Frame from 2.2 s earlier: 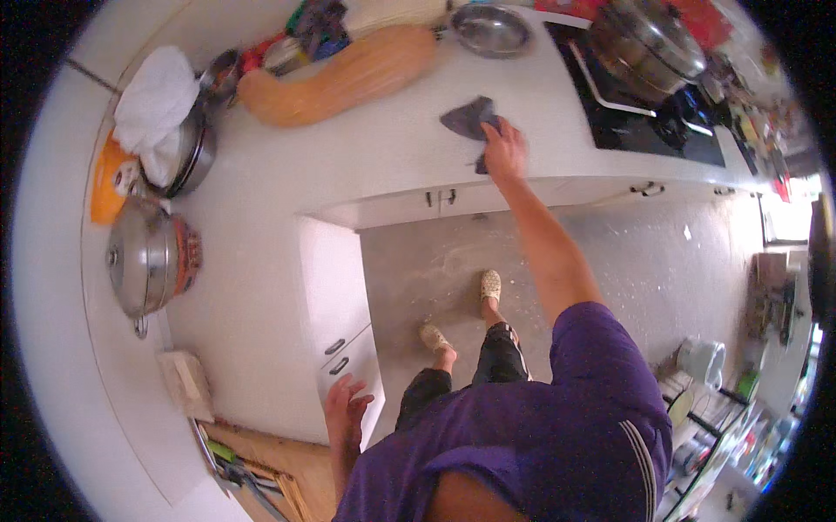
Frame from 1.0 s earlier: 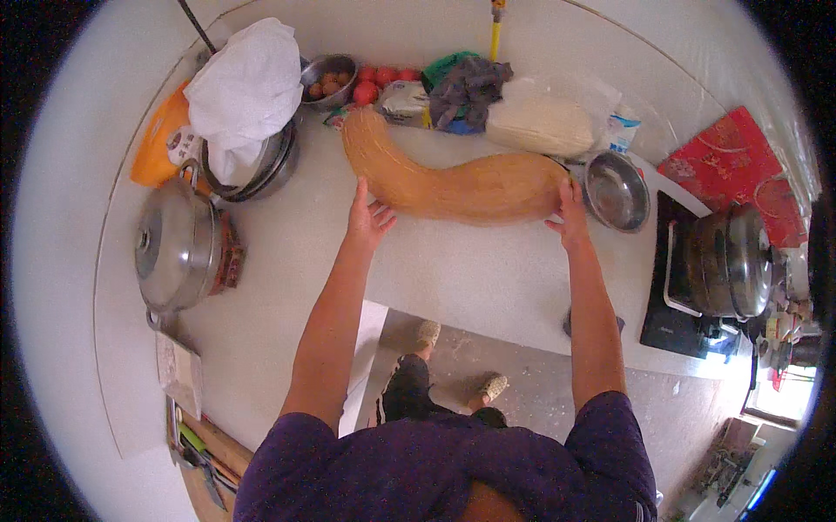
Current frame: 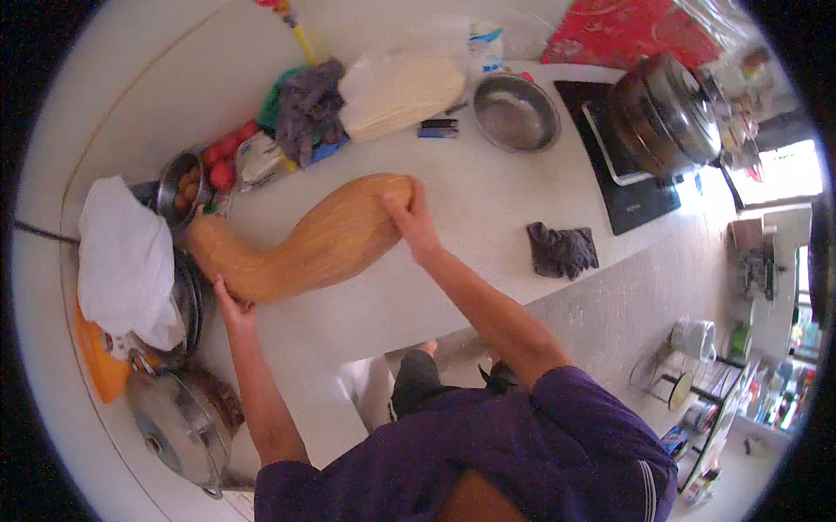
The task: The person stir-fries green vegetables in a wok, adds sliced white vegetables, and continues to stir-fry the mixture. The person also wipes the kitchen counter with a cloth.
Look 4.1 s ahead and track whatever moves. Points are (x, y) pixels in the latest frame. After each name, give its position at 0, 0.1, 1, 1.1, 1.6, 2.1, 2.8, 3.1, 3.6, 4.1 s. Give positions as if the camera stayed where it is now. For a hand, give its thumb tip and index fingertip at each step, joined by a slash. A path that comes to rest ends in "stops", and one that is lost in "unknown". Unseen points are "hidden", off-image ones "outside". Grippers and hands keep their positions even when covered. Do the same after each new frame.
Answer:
dark gray cloth: (562, 249) (562, 249) (603, 247) (635, 246) (613, 210) (663, 204) (691, 247) (693, 277) (695, 257) (678, 265)
metal spatula: hidden hidden (699, 110) (699, 110) (699, 110) (699, 110) (699, 110) (680, 102) (722, 118) (729, 137)
green vegetable strips: hidden hidden (689, 131) (689, 131) (689, 131) (689, 131) (689, 131) (689, 131) (703, 135) (707, 138)
left hand: (216, 276)/(229, 271) (210, 279)/(223, 272) (480, 330)/(457, 313) (518, 344)/(496, 331) (571, 332)/(560, 320) (636, 266)/(623, 262) (687, 254)/(680, 245) (688, 287)/(682, 278) (692, 260)/(682, 254) (673, 270)/(665, 264)
right hand: (386, 197)/(406, 177) (375, 201)/(398, 176) (599, 254)/(597, 242) (639, 257)/(638, 246) (609, 219)/(605, 209) (660, 210)/(659, 199) (728, 122)/(727, 117) (699, 95)/(697, 88) (737, 118)/(737, 112) (741, 138)/(738, 132)

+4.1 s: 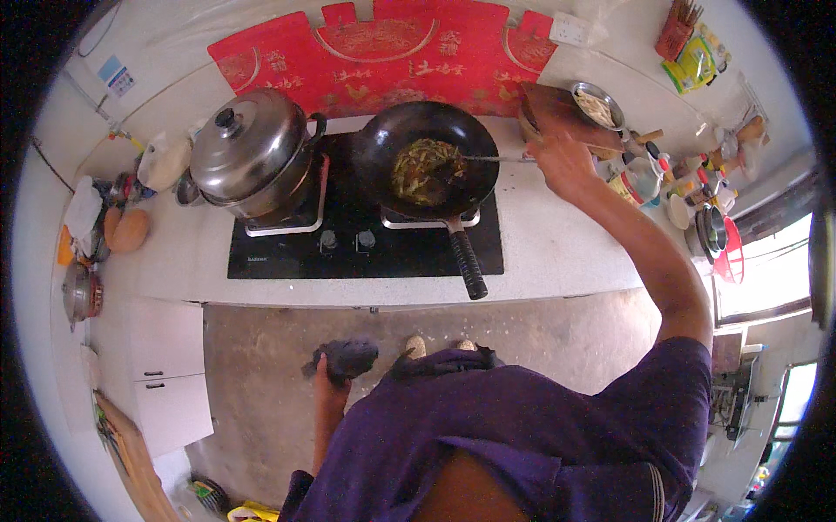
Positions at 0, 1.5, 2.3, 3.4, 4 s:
dark gray cloth: (345, 358) (355, 394) (355, 400) stops
metal spatula: (486, 159) (495, 121) (451, 123) (441, 170) (463, 125)
green vegetable strips: (423, 171) (422, 173) (402, 178) (412, 188) (426, 162)
left hand: (325, 357)/(333, 349) (335, 395)/(341, 390) (334, 401)/(340, 395) stops
right hand: (547, 157)/(539, 147) (556, 118)/(564, 116) (515, 111)/(523, 113) (520, 170)/(511, 156) (526, 132)/(510, 119)

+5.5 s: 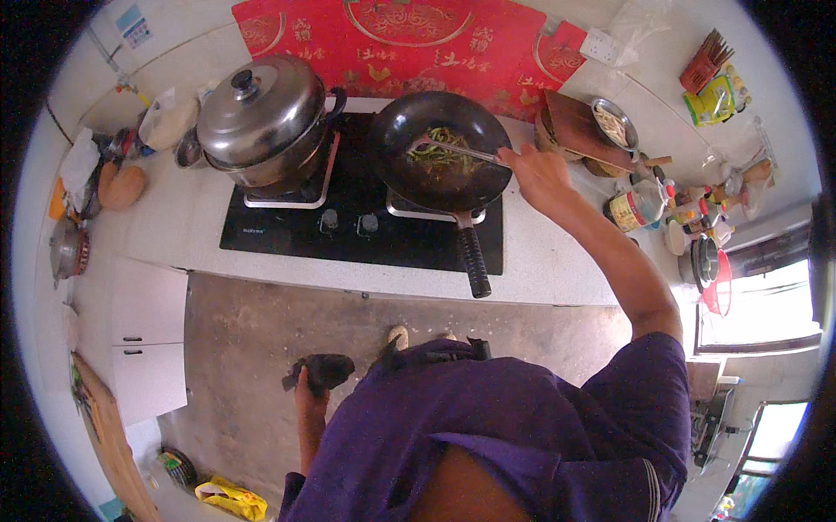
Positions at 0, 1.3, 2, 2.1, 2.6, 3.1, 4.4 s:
dark gray cloth: (323, 372) (321, 366) (319, 360) (319, 360) (315, 363) (315, 355) (336, 366)
metal spatula: (460, 150) (494, 163) (486, 180) (498, 169) (496, 151) (489, 150) (515, 158)
green vegetable strips: (441, 151) (437, 161) (439, 155) (441, 160) (441, 162) (442, 165) (453, 167)
left hand: (303, 368)/(309, 364) (302, 360)/(310, 359) (300, 355)/(308, 355) (299, 355)/(308, 355) (296, 358)/(304, 354) (297, 349)/(305, 347) (321, 368)/(321, 360)
right hand: (523, 168)/(510, 157) (555, 216)/(546, 196) (541, 224)/(532, 205) (546, 210)/(537, 190) (543, 193)/(535, 173) (531, 195)/(525, 178) (577, 190)/(566, 174)

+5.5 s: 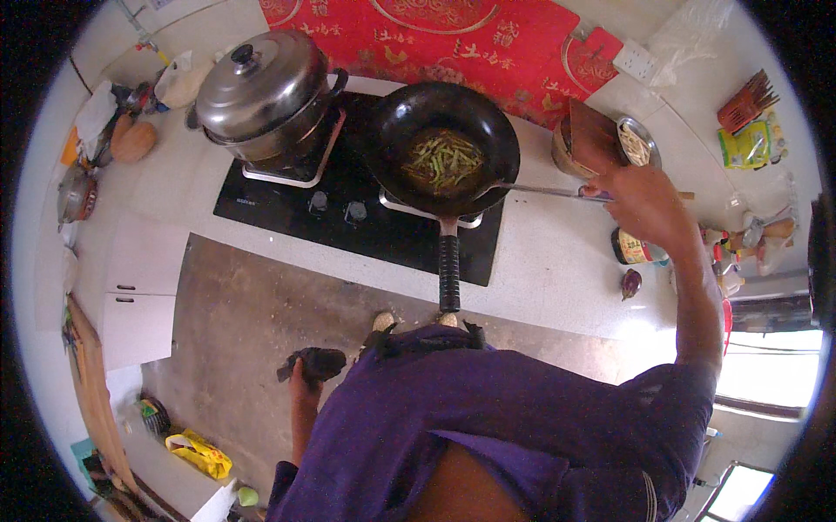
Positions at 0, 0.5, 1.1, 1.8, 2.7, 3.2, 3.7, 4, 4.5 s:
dark gray cloth: (316, 363) (308, 352) (316, 362) (331, 373) (338, 379) (336, 373) (333, 374) (335, 373) (318, 361)
metal spatula: (533, 189) (462, 155) (534, 152) (559, 141) (538, 145) stops
steel bowl: (637, 144) (637, 144) (637, 144) (637, 144) (637, 144) (637, 144) (636, 151) (646, 133) (494, 124)
sliced white vegetables: (634, 146) (634, 146) (634, 146) (634, 146) (634, 146) (634, 146) (631, 151) (641, 136) (481, 132)
left hand: (298, 359)/(306, 355) (291, 347)/(299, 343) (297, 356)/(306, 352) (312, 372)/(319, 369) (321, 379)/(329, 377) (319, 372)/(327, 371) (314, 370)/(323, 369) (313, 365)/(322, 365) (297, 358)/(310, 355)
right hand: (617, 202)/(598, 189) (552, 164)/(532, 154) (601, 174)/(589, 157) (612, 173)/(610, 159) (594, 159)/(595, 138) (603, 155)/(605, 142) (637, 167)/(631, 168) (656, 158)/(654, 159) (516, 102)/(514, 95)

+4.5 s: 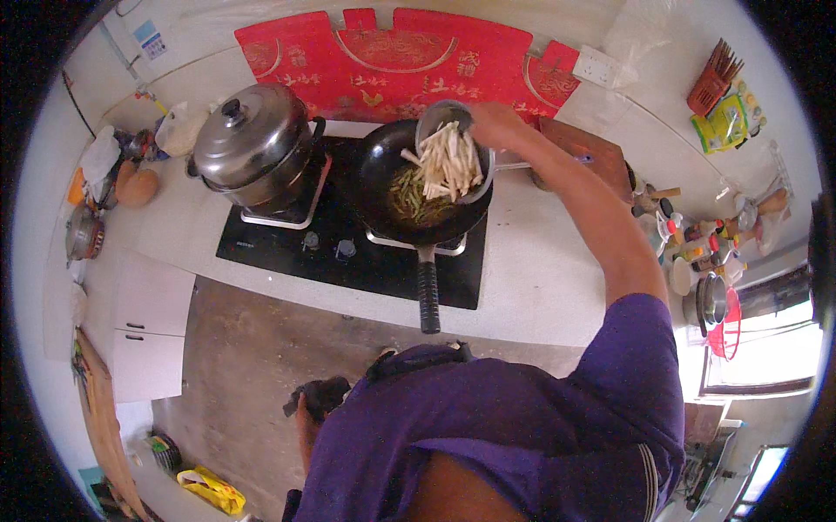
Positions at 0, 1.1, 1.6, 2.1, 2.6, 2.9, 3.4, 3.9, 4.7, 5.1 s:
dark gray cloth: (320, 395) (293, 364) (302, 372) (280, 377) (277, 400) (263, 382) (203, 375) (183, 364) (231, 323) (248, 356)
steel bowl: (455, 153) (458, 160) (438, 157) (532, 265) (522, 278) (522, 278) (522, 278) (522, 278) (522, 278) hidden
steel bowl: hidden hidden hidden (194, 162) (194, 162) (194, 162) (194, 162) (173, 198) (514, 354) (527, 280)
sliced white vegetables: (447, 162) (415, 190) stops
left hand: (299, 394)/(312, 390) (278, 364)/(279, 358) (286, 369)/(290, 366) (266, 371)/(269, 367) (261, 395)/(265, 390) (248, 381)/(252, 379) (192, 378)/(196, 374) (173, 359)/(179, 358) (220, 312)/(227, 311) (233, 347)/(241, 344)
right hand: (473, 128)/(472, 122) (506, 158)/(501, 143) (477, 146)/(466, 107) (551, 289)/(553, 288) (569, 302)/(576, 296) (398, 326)/(394, 334) (213, 196)/(221, 206) (205, 211)/(209, 216) (510, 392)/(502, 397) (532, 306)/(526, 316)

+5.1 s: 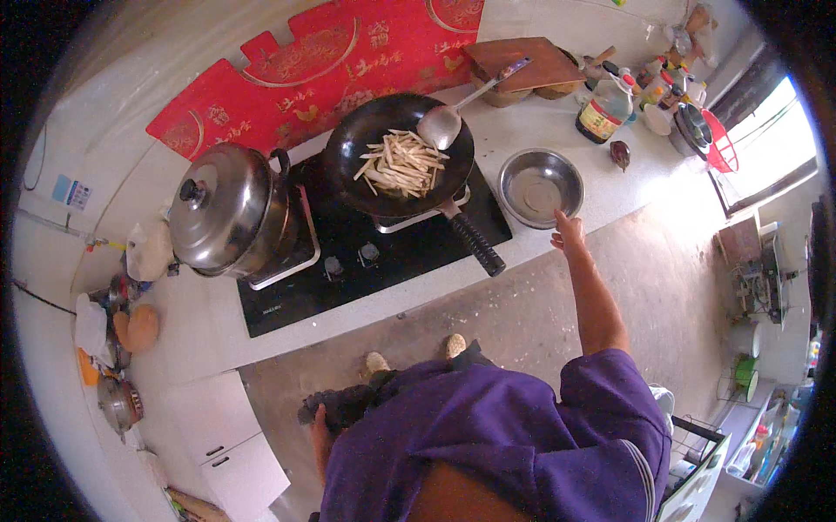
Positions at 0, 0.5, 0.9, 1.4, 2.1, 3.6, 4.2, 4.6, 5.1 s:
dark gray cloth: (337, 406) (343, 405) (333, 405) (311, 374) (243, 294) (227, 324) (156, 376) (200, 482) (173, 466)
steel bowl: (541, 188) (569, 174) (593, 166) (588, 166) (588, 166) hidden hidden hidden hidden
left hand: (318, 406)/(323, 399) (322, 408)/(328, 403) (319, 406)/(318, 402) (301, 373)/(311, 365) (253, 441)/(268, 431) (235, 490)/(247, 484) (243, 508)/(254, 503) (239, 507)/(249, 501) (246, 510)/(254, 503)
right hand: (555, 209)/(554, 221) (572, 204)/(567, 204) (599, 185)/(588, 195) (342, 377)/(311, 360) (249, 313)/(239, 300) (238, 339)/(227, 330) (166, 382)/(154, 379) (205, 481)/(206, 486) (180, 465)/(174, 467)

